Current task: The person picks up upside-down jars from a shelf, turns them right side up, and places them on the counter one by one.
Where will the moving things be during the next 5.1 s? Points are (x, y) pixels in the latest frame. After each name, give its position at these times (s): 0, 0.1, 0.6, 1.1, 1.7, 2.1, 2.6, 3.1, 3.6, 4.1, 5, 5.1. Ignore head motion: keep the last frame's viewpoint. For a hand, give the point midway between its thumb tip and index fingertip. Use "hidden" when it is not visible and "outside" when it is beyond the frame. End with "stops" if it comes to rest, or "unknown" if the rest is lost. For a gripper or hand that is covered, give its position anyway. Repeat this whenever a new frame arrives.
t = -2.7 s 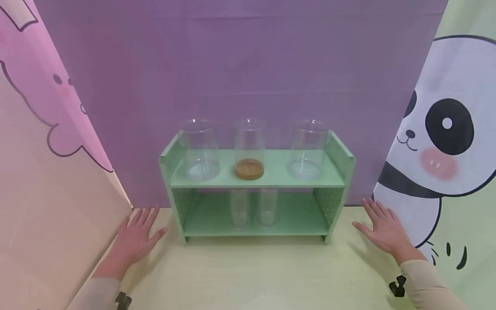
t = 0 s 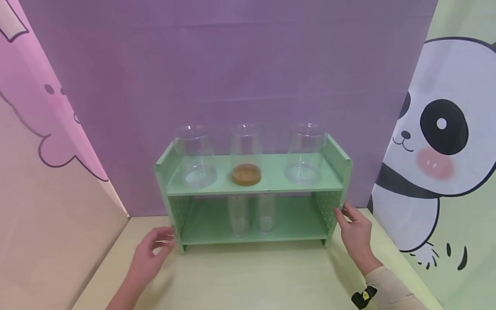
slim clear plastic jar: (239, 215) (239, 215) (239, 215) (239, 215) (239, 215) (239, 214) (238, 215) (238, 223) (235, 232) (242, 240) (259, 252) (261, 252)
left hand: (171, 233) (175, 233) (203, 230) (218, 221) (226, 217) (230, 216) (231, 217) (231, 227) (230, 237) (236, 245) (250, 257) (251, 257)
right hand: (329, 202) (328, 202) (327, 202) (327, 202) (328, 202) (328, 202) (327, 201) (328, 202) (328, 202) (337, 208) (266, 222) (263, 223)

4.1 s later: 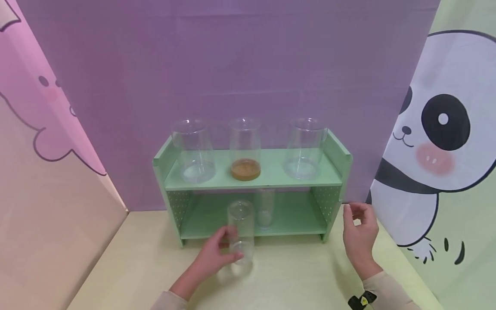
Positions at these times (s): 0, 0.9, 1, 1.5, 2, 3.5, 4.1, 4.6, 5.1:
slim clear plastic jar: (241, 235) (258, 247) (260, 247) (262, 251) (263, 248) (255, 236) (254, 240) (258, 247) (252, 248)
left hand: (235, 240) (249, 251) (250, 252) (254, 254) (254, 257) (225, 226) (241, 218) (251, 220) (249, 222)
right hand: (336, 204) (265, 218) (262, 219) (256, 224) (259, 222) (275, 240) (260, 255) (254, 260) (268, 247)

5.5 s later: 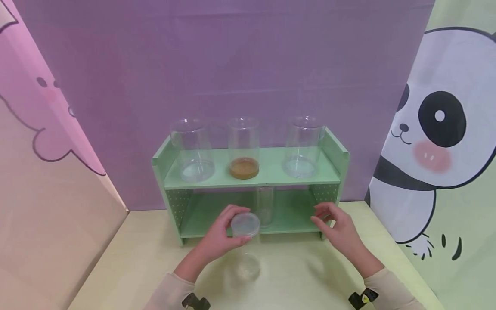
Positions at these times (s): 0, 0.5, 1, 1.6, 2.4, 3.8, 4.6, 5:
slim clear plastic jar: (246, 246) (244, 248) (237, 248) (218, 244) (203, 240) (196, 240) stops
left hand: (244, 222) (243, 223) (236, 224) (215, 222) (198, 218) (191, 220) (186, 215) (163, 203)
right hand: (305, 213) (329, 190) stops

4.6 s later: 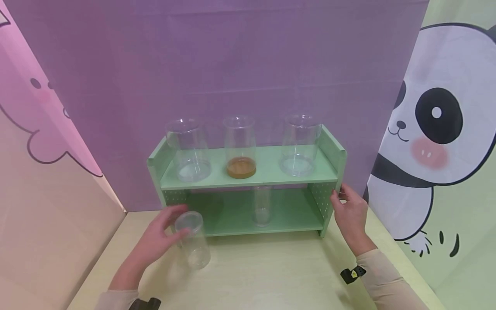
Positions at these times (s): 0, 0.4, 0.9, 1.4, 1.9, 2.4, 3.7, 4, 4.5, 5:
left hand: (183, 215) (160, 204) (160, 190) (162, 192) stops
right hand: (325, 187) (325, 187) (325, 187) (325, 188) (327, 191) (306, 208) (262, 208) (259, 207) (256, 207) (256, 214)

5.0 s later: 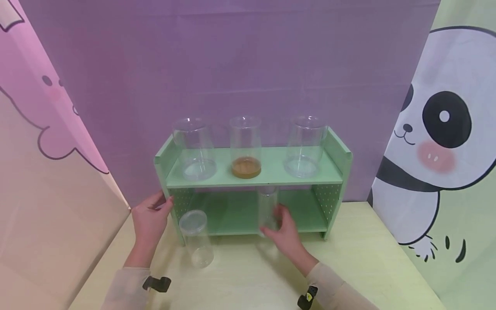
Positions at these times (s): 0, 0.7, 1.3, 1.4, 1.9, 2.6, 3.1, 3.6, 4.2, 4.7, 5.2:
slim clear plastic jar: (268, 213) (266, 229) (268, 233) (267, 234) (265, 237) (258, 245) (257, 238) (260, 230) (259, 228) (262, 230) (266, 241)
left hand: (166, 193) (166, 193) (167, 192) (166, 192) (188, 196) (255, 218) (250, 219) (229, 219) (223, 225) (230, 237) (246, 253)
right hand: (260, 214) (259, 232) (260, 238) (260, 238) (258, 242) (253, 248) (255, 247) (270, 234) (276, 226) (283, 215) (269, 214)

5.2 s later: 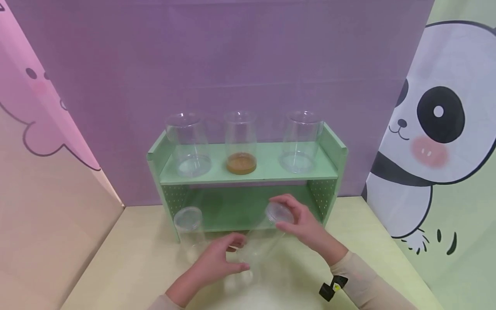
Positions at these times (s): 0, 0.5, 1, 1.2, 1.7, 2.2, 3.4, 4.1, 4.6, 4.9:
slim clear plastic jar: (262, 238) (264, 243) (264, 244) (264, 244) (265, 244) (264, 246) (245, 240) (224, 235) (220, 234) (219, 234)
left hand: (242, 250) (252, 254) (252, 254) (246, 249) (187, 199) (151, 176) (157, 174) stops
right hand: (265, 211) (252, 220) (250, 222) (250, 222) (250, 222) (250, 223) (230, 220) (209, 215) (204, 214) (203, 217)

